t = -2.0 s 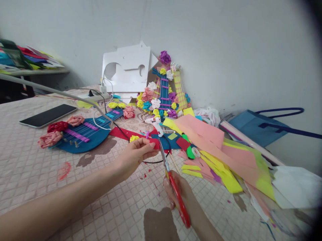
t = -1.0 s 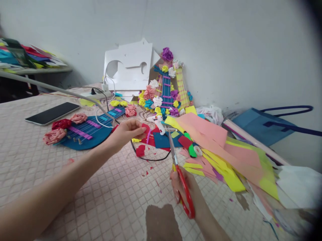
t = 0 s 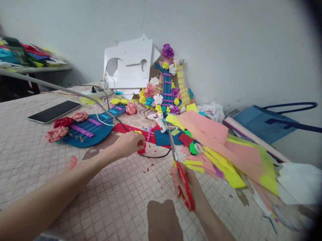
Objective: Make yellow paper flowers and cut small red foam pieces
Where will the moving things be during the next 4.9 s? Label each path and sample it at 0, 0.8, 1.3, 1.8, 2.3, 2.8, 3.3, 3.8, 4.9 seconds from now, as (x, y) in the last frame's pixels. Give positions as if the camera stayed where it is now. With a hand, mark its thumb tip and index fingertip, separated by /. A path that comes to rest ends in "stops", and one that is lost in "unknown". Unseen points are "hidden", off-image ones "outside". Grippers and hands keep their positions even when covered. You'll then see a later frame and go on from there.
scissors with red and yellow handles: (178, 163) (180, 162) (181, 162) (187, 162) stops
small red craft piece: hidden (149, 145) (165, 165) (169, 169) (167, 173) (169, 169) (168, 169) stops
left hand: (140, 145)/(141, 148) (147, 145)/(147, 147) (164, 165)/(166, 166) (171, 168)/(169, 165) (163, 167)/(166, 161) (166, 171)/(167, 173) (169, 171)/(165, 170) (170, 173)/(164, 172) (170, 173)/(164, 173)
right hand: (173, 166)/(173, 176) (175, 164)/(174, 173) (178, 162)/(170, 174) (173, 167)/(175, 168) stops

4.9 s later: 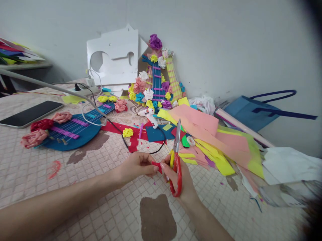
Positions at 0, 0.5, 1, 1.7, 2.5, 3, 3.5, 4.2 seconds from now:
left hand: (160, 169)/(155, 169) (160, 172)/(152, 169) (161, 170)/(155, 169) (161, 167)/(153, 168) (161, 172)/(156, 169) (160, 158)/(156, 168) (160, 168)/(153, 169) (160, 169)/(154, 171)

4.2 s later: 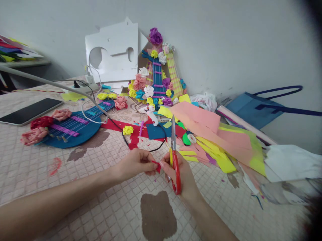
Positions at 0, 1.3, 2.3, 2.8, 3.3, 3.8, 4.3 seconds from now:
left hand: (161, 166)/(154, 169) (164, 178)/(162, 180) (162, 173)/(160, 177) (162, 175)/(160, 177) (163, 178)/(161, 178) (163, 165)/(156, 168) (161, 164)/(155, 167)

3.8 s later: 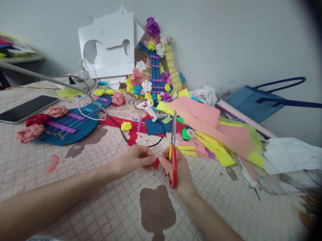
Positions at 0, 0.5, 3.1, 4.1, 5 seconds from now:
scissors with red and yellow handles: (173, 148) (171, 148) (161, 159) hidden (173, 149)
small red craft piece: (156, 163) (155, 164) (141, 136) (142, 137) (154, 158)
left hand: (161, 160)/(154, 163) (159, 159)/(153, 163) (145, 135)/(140, 138) (145, 137)/(141, 141) (157, 157)/(154, 158)
right hand: (159, 156)/(165, 155) (157, 157)/(164, 156) (152, 169)/(161, 171) unknown

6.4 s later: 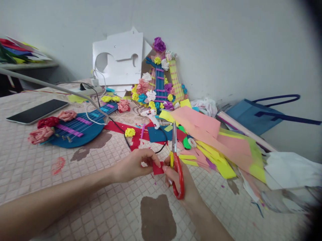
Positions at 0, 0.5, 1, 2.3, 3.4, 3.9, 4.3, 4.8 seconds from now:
left hand: (152, 168)/(158, 167) (161, 167)/(156, 169) (161, 169)/(156, 163) (164, 168)/(157, 172) (166, 179)/(162, 182) (165, 179)/(161, 178) (163, 165)/(157, 171) (161, 160)/(155, 164)

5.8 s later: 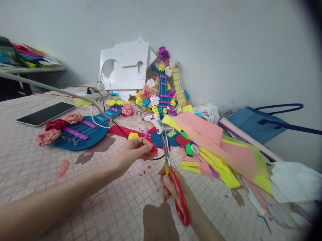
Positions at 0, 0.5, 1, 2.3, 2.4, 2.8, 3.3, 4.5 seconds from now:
scissors with red and yellow handles: (170, 169) (165, 173) (165, 173) (164, 172) (164, 172) (164, 173) (178, 164) hidden
small red craft piece: (153, 149) (151, 142) (151, 142) (151, 141) (151, 141) (151, 141) (157, 157) (150, 140)
left hand: (155, 145)/(151, 150) (152, 139)/(148, 143) (152, 138)/(149, 144) (152, 138)/(149, 143) (152, 138)/(149, 143) (151, 138)/(149, 142) (159, 153)/(155, 158) (151, 137)/(147, 142)
right hand: (162, 175)/(161, 177) (154, 178)/(157, 182) (155, 179)/(158, 184) (157, 178)/(161, 186) (157, 178)/(160, 186) (157, 178)/(160, 187) (172, 166)/(168, 175) unknown

